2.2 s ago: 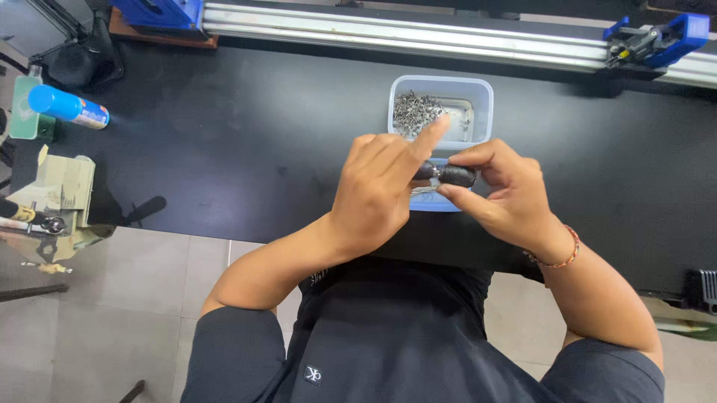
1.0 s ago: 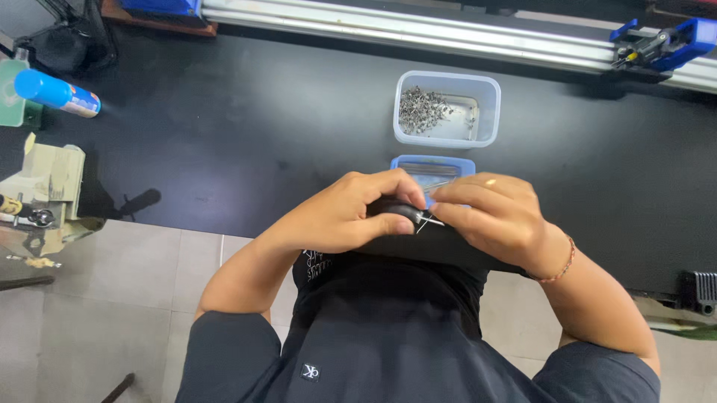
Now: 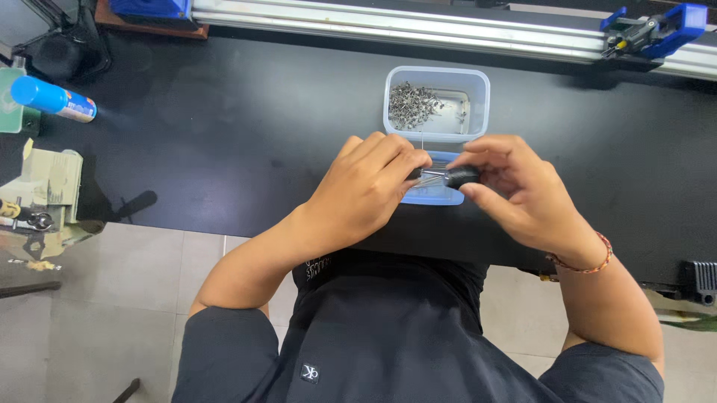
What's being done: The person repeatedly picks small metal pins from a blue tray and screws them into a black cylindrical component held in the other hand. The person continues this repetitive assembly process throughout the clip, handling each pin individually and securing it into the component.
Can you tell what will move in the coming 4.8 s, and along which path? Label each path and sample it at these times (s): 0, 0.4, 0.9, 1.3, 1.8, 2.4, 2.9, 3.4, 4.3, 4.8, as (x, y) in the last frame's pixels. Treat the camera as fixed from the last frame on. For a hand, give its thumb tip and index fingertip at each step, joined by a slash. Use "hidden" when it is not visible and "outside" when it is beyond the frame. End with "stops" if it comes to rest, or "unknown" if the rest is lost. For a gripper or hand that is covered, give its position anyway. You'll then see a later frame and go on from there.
black handle with metal rod: (411, 175) (416, 177) (418, 175) (402, 168) (400, 164) (417, 167) (420, 168) (409, 180) (390, 202) (411, 204)
black oval winding handle: (463, 176) (444, 177) (455, 175) (450, 174) (447, 171) (455, 170) (454, 172) (486, 146) hidden hidden
thin metal pin: (422, 160) (426, 162) (435, 173) (426, 177) (424, 174) (435, 164) (432, 169) hidden hidden hidden
left hand: (415, 177)/(425, 160) (418, 178)/(430, 162) (429, 182)/(436, 152) (427, 173)/(437, 156) (415, 160)/(430, 156) (421, 164)/(438, 127) (428, 165)/(444, 128) (381, 117)/(407, 71) (409, 214)/(416, 191) (429, 221)/(438, 204)
right hand: (466, 188)/(466, 151) (447, 191)/(447, 170) (461, 179)/(443, 181) (446, 193)/(458, 155) (444, 199)/(457, 161) (454, 183)/(462, 157) (442, 188)/(455, 160) (464, 146)/(475, 135) (442, 196)/(434, 195) (450, 185)/(437, 191)

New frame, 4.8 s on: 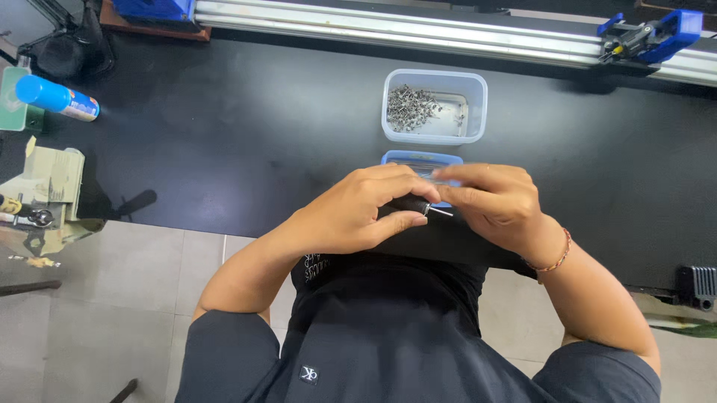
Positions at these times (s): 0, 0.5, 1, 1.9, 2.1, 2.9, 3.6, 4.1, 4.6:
black handle with metal rod: (408, 203) (414, 167) (419, 169) (423, 168) (414, 161) (419, 164) (406, 157) (366, 132) (369, 165)
thin metal pin: (428, 207) (423, 154) (430, 168) (437, 169) (436, 168) (435, 167) (428, 162) hidden hidden
left hand: (425, 219)/(435, 203) (419, 173)/(426, 154) (423, 173)/(433, 155) (428, 163)/(445, 123) (411, 161)/(448, 154) (430, 163)/(440, 109) (423, 179)/(432, 106) (388, 149)/(386, 95) (390, 182)/(393, 136)
right hand: (447, 184)/(434, 191) (467, 183)/(468, 138) (461, 178)/(453, 164) (469, 157)/(469, 199) (476, 140)/(468, 212) (463, 171)/(455, 174) (436, 180)/(449, 152) (418, 184)/(425, 181) (424, 179)/(426, 176)

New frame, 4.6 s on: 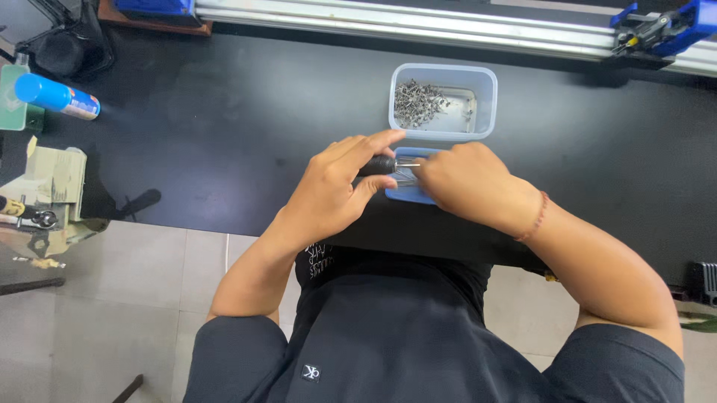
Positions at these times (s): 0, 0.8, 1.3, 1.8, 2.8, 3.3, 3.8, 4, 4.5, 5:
black handle with metal rod: (376, 166) (407, 207) (437, 137) (425, 123) (432, 130) (439, 135) (444, 139) (425, 128) (419, 131) (417, 131)
black oval winding handle: hidden hidden (488, 154) (472, 130) (463, 131) (472, 136) (477, 141) (468, 138) (461, 140) (458, 141)
thin metal pin: hidden (429, 210) (447, 107) (436, 100) (444, 120) (447, 154) (453, 149) (446, 139) hidden hidden
left hand: (398, 183)/(401, 137) (425, 222)/(437, 205) (441, 141)/(452, 115) (430, 129)/(441, 107) (436, 136)/(449, 111) (446, 132)/(473, 102) (440, 130)/(470, 119) (426, 132)/(453, 124) (413, 137)/(445, 128) (419, 137)/(444, 127)
right hand: (431, 179)/(433, 175) (454, 186)/(440, 196) (486, 166)/(489, 135) (479, 134)/(483, 122) (476, 137)/(471, 122) (492, 106)/(468, 178) (497, 109)/(487, 181) (463, 159)/(481, 115) (458, 169)/(473, 128) (467, 136)/(465, 120)

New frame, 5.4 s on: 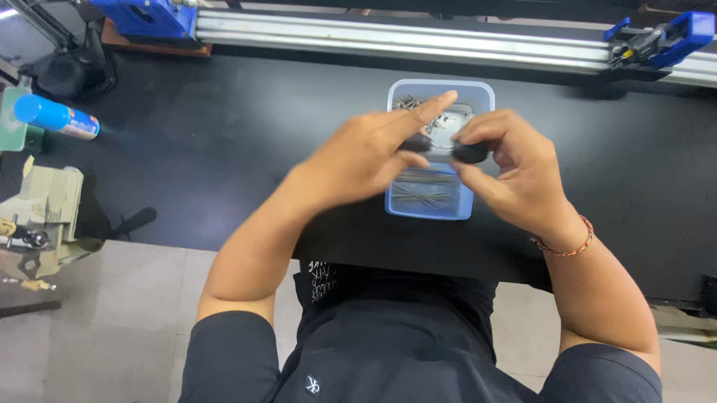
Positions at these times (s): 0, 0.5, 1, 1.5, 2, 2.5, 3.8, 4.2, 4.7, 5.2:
black handle with metal rod: (413, 142) (393, 111) (401, 124) (410, 180) (420, 176) (421, 150) (408, 146) (410, 148) stops
black oval winding handle: (470, 151) hidden hidden hidden hidden (470, 150) (452, 154) (453, 157) stops
thin metal pin: hidden hidden hidden (438, 187) (442, 182) (432, 136) (432, 158) (433, 163) stops
left hand: (422, 159)/(447, 99) (395, 122)/(412, 77) (406, 137)/(425, 94) (432, 197)/(439, 172) (439, 191)/(452, 175) (424, 154)/(437, 135) (420, 147)/(439, 133) (395, 147)/(437, 139) (396, 151)/(441, 140) (399, 154)/(445, 143)
right hand: (452, 161)/(464, 144) (434, 194)/(431, 197) (417, 196)/(431, 193) (445, 180)/(440, 188) (455, 164)/(451, 172) (472, 156)/(472, 136) (445, 178)/(456, 134) (475, 136)/(456, 180) (475, 136)/(451, 181) (478, 132)/(457, 191)

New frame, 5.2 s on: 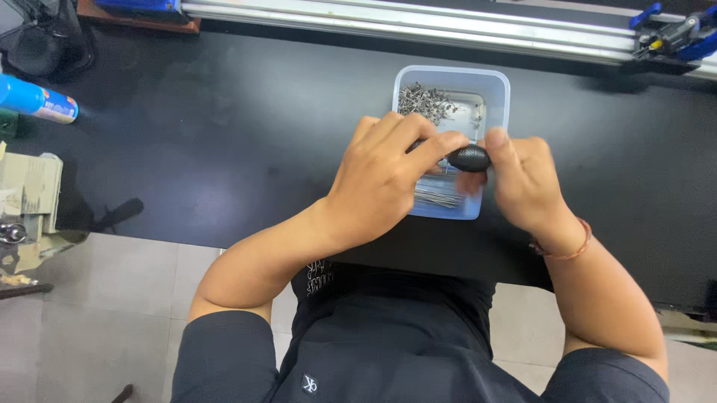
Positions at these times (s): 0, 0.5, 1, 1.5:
black oval winding handle: (468, 158) (470, 164) (483, 164) (492, 167)
left hand: (405, 151)/(458, 142) (436, 182)/(454, 99) (432, 172)/(451, 113) (435, 169)/(452, 115)
right hand: (494, 130)/(465, 192) (455, 181)/(468, 152) (454, 167)/(444, 158) (458, 166)/(463, 150)

